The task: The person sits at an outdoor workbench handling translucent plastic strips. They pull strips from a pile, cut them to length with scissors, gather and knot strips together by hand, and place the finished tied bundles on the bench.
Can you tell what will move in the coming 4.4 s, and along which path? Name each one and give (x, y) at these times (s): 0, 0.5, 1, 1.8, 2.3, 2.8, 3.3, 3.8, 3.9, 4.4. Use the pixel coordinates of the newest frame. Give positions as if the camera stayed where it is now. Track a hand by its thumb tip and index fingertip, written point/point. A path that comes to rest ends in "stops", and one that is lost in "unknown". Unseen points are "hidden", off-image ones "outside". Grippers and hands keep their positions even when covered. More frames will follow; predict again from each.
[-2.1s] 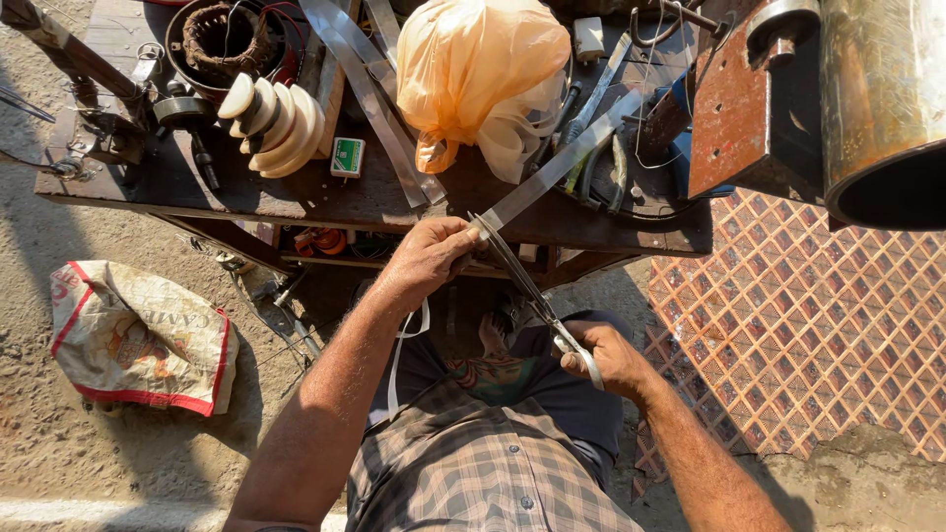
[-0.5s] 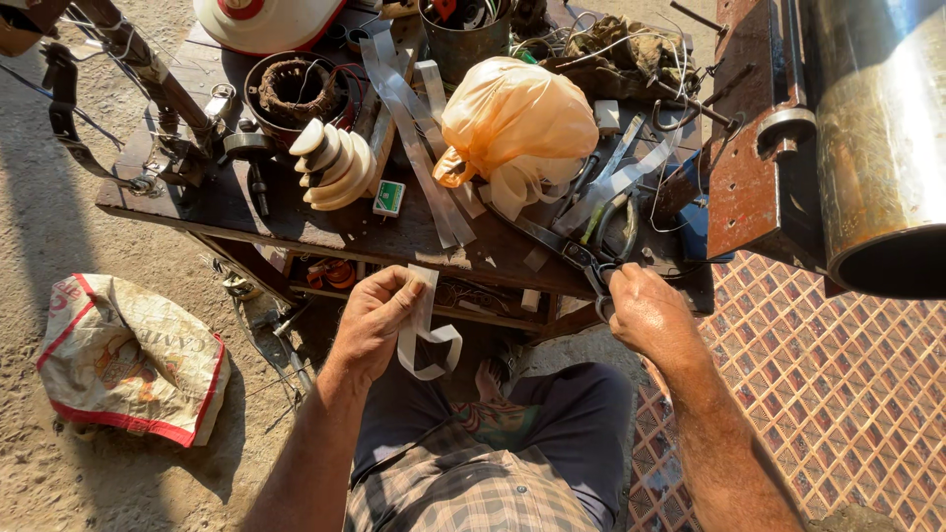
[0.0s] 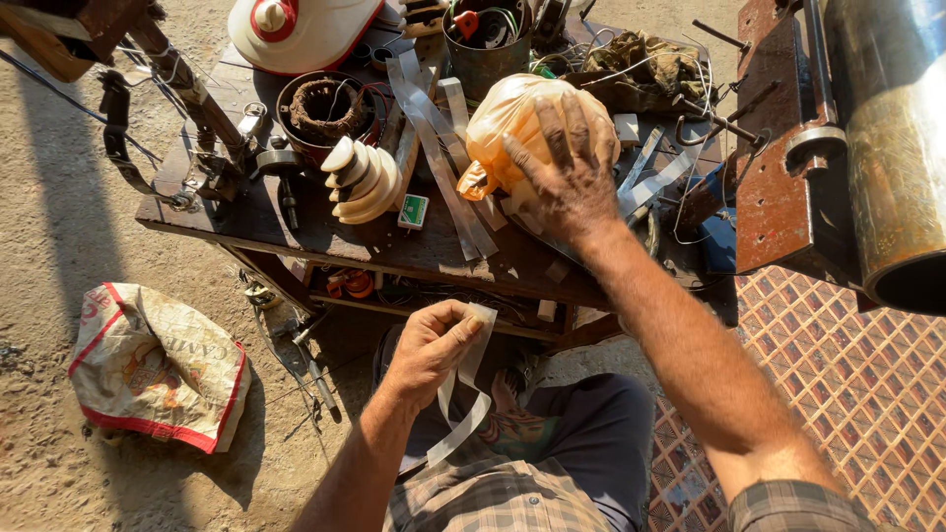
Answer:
orange plastic bag of strips: (535, 140) (569, 114) (563, 131) stops
translucent plastic strip: (467, 369) (395, 381) (436, 338) (371, 337) (459, 297) (478, 372) (520, 376) (506, 384) (513, 383) (533, 333)
translucent plastic strip: (479, 402) (470, 349) (462, 290) (458, 206) (462, 188) stops
translucent plastic strip: (659, 177) (659, 177) (659, 177) (659, 177) (659, 177) (659, 177) (659, 177) (659, 177) (576, 216) (571, 263)
left hand: (468, 320)/(474, 323) (392, 300)/(403, 304) (423, 266)/(436, 264) (481, 324)/(471, 250) (479, 314)/(460, 268) (515, 290)/(521, 297) (560, 295)/(564, 302) (523, 304)/(531, 309) (521, 302)/(532, 306) (543, 246)/(547, 227)
right hand: (528, 206)/(513, 142) (599, 122)/(588, 106) (475, 309)/(472, 287) (455, 134)/(445, 106) (557, 232)/(561, 213) (587, 314)/(594, 304) (605, 247)/(590, 227) (612, 220)/(610, 222) (617, 210)/(614, 206) (563, 283)/(555, 272)

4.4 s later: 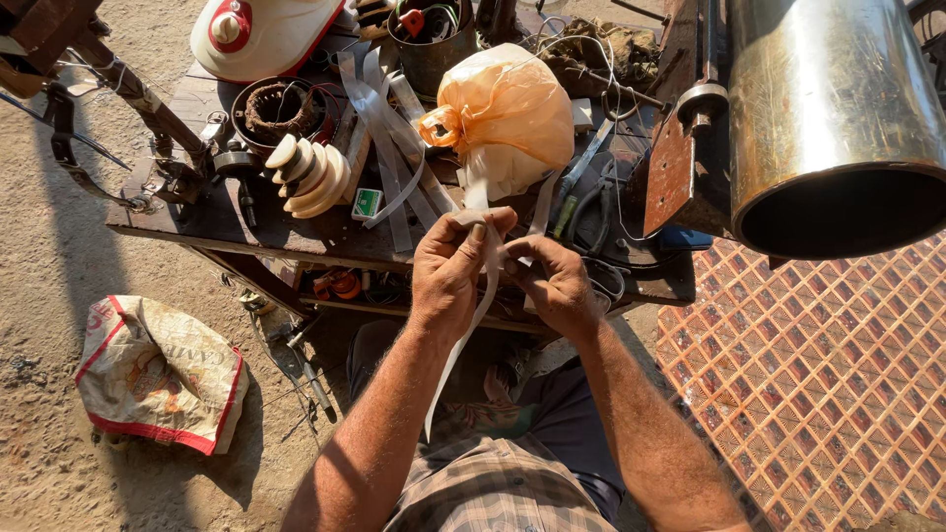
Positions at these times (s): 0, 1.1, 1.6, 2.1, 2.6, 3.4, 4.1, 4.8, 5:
translucent plastic strip: (476, 313) (486, 274) (488, 274) (473, 272) (432, 273) (405, 276) (382, 287) (370, 300) (440, 333)
translucent plastic strip: (510, 244) (489, 285) (488, 282) (480, 260) (451, 284) (417, 282) (394, 291) (383, 303) (452, 332)
left hand: (481, 227)/(486, 209) (473, 221)/(488, 214) (478, 222)/(493, 218) (427, 201)/(444, 202) (320, 187)/(333, 178) (254, 209)/(272, 198) (193, 227)/(214, 217) (224, 231)/(203, 222) (419, 313)/(399, 259)
right hand: (509, 265)/(502, 255) (500, 286)/(490, 278) (492, 304)/(485, 298) (486, 307)/(482, 303) (484, 317)/(481, 312) (481, 309)/(478, 312) (482, 317)/(481, 320) (485, 317)/(488, 323) (480, 330)/(488, 323)

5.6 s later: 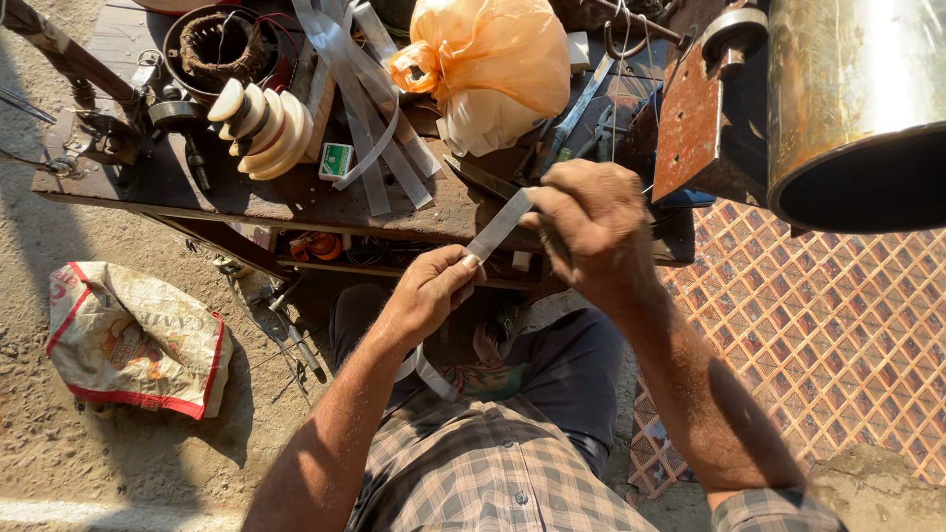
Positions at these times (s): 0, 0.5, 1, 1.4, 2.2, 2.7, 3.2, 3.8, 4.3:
large metal scissors: (488, 180) (544, 219) (582, 288) (619, 265) (624, 253) (606, 155) (571, 179) stops
translucent plastic strip: (432, 369) (423, 322) (440, 291) (465, 273) (442, 282) (439, 286) (439, 329) (373, 331) (366, 342)
translucent plastic strip: (495, 233) (424, 310) (441, 279) (470, 262) (452, 262) (450, 303) (445, 268) (420, 111) (327, 113)
left hand: (475, 263)/(480, 284) (494, 194)/(493, 226) (524, 173)/(525, 197) (566, 156)/(568, 179) (533, 155)/(528, 174) (456, 226)/(457, 236) (427, 225)/(447, 237) (352, 305)/(362, 307) (368, 320)/(387, 311)
right hand: (532, 231)/(541, 204) (580, 278)/(590, 268) (588, 337)/(586, 350) (612, 312)/(616, 329) (603, 275)/(602, 293) (603, 192)/(619, 180) (461, 288)/(463, 270) (429, 93)/(429, 94) (391, 93)/(394, 88)

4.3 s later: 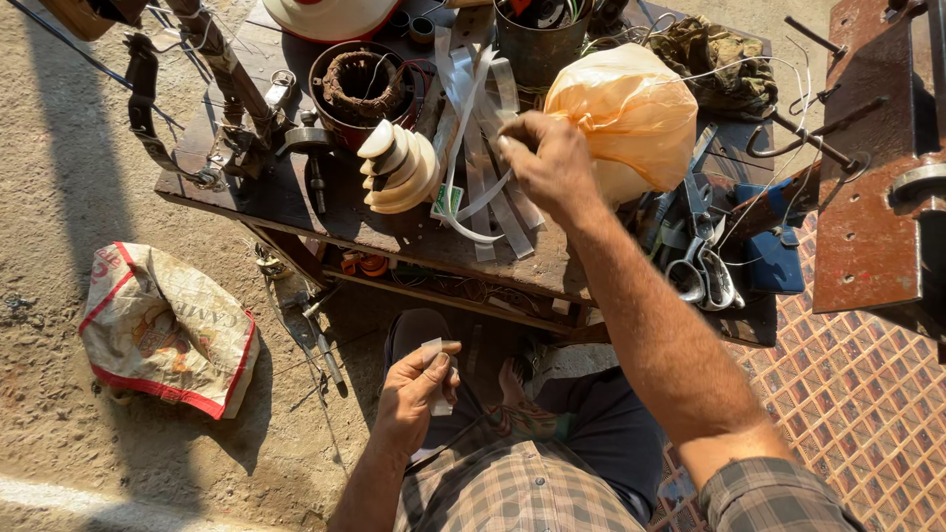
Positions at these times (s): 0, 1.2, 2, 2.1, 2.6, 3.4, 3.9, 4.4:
orange plastic bag of strips: (624, 118) (624, 118) (638, 124) (641, 122) (648, 111) (621, 138) (610, 138) (629, 134)
translucent plastic strip: (438, 377) (516, 329) (542, 283) (537, 282) (551, 285) (552, 255) (528, 276) (460, 340)
long translucent plastic strip: hidden hidden hidden hidden hidden (575, 127) (591, 172) (508, 222)
left hand: (443, 356)/(460, 348) (560, 257)/(550, 236) (547, 160)/(550, 167) (552, 163)/(550, 164) (576, 217)/(558, 192) (578, 133)/(579, 140) (507, 177)/(511, 191) (360, 303)/(378, 283)
right hand: (504, 146)/(504, 140) (672, 203)/(671, 173) (648, 181)/(639, 183) (660, 165)/(647, 171) (699, 108)/(675, 99) (627, 181)/(687, 114) (603, 205)/(643, 134) (594, 207)/(661, 157)

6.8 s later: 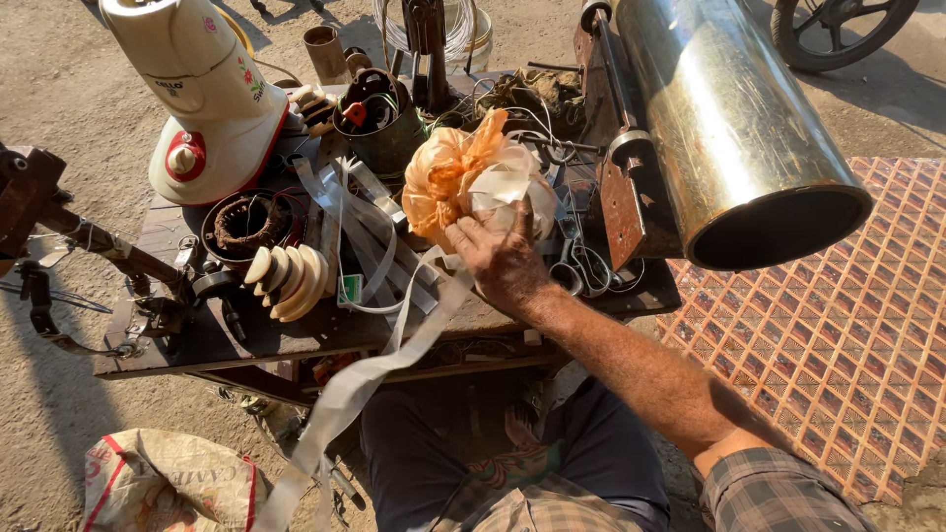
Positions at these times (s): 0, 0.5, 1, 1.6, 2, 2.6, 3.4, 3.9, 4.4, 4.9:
orange plastic bag of strips: (473, 183) (476, 185) (476, 185) (476, 185) (464, 175) (468, 169) (476, 211) stops
translucent plastic strip: hidden hidden hidden hidden hidden hidden (454, 217) (464, 353) (497, 399) (509, 344)
long translucent plastic strip: (355, 384) (514, 376) (510, 345) (504, 343) (487, 287) stops
short translucent plastic strip: hidden hidden hidden hidden hidden (521, 195) (555, 379) (534, 365) (520, 339) (517, 329)
left hand: outside (464, 487)/(448, 498) (484, 443)/(478, 433) (515, 309)/(503, 286) (537, 215)/(518, 171) (521, 214)/(503, 168) (492, 227)/(477, 202) (448, 318)/(501, 304) (506, 329)/(517, 324) (505, 315)/(511, 316)
right hand: (464, 248)/(456, 226) (513, 281)/(490, 251) (567, 286)/(569, 266) (544, 197)/(548, 184) (543, 170)/(543, 167) (532, 170)/(534, 175) (673, 352)/(672, 356) (571, 317)/(573, 318) (528, 325)/(527, 308) (527, 330)/(522, 318)

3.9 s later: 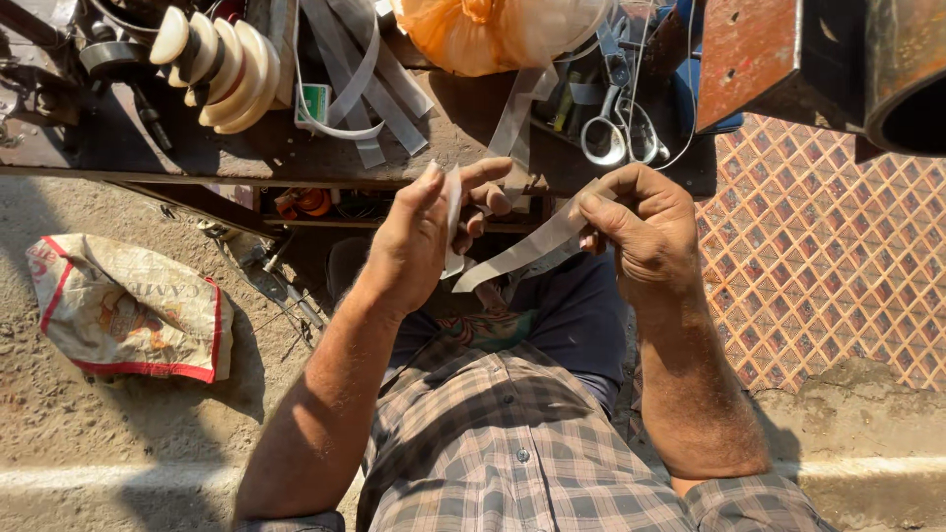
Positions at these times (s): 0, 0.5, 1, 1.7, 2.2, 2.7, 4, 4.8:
large metal scissors: (616, 92) (616, 92) (616, 92) (616, 92) (616, 92) (616, 92) (616, 92) (622, 129)
translucent plastic strip: (452, 222) (482, 278) (507, 218) (501, 287) (416, 223) (451, 237) (420, 237) (467, 125)
short translucent plastic strip: (532, 247) (522, 215) (521, 202) (546, 162) (594, 146) (507, 145) hidden hidden
left hand: (439, 175)/(507, 167) (507, 200)/(520, 195) (510, 182)/(515, 185) (507, 213)/(528, 231) (411, 232)/(439, 228) (439, 254)/(461, 250) (423, 265)/(436, 266) (495, 152)/(489, 134)
right hand: (591, 197)/(590, 200) (537, 199)/(540, 178) (535, 205)/(531, 189) (570, 104)/(577, 101) (691, 153)/(698, 139) (566, 176)/(600, 133) (597, 18)/outside (591, 171)/(619, 142)

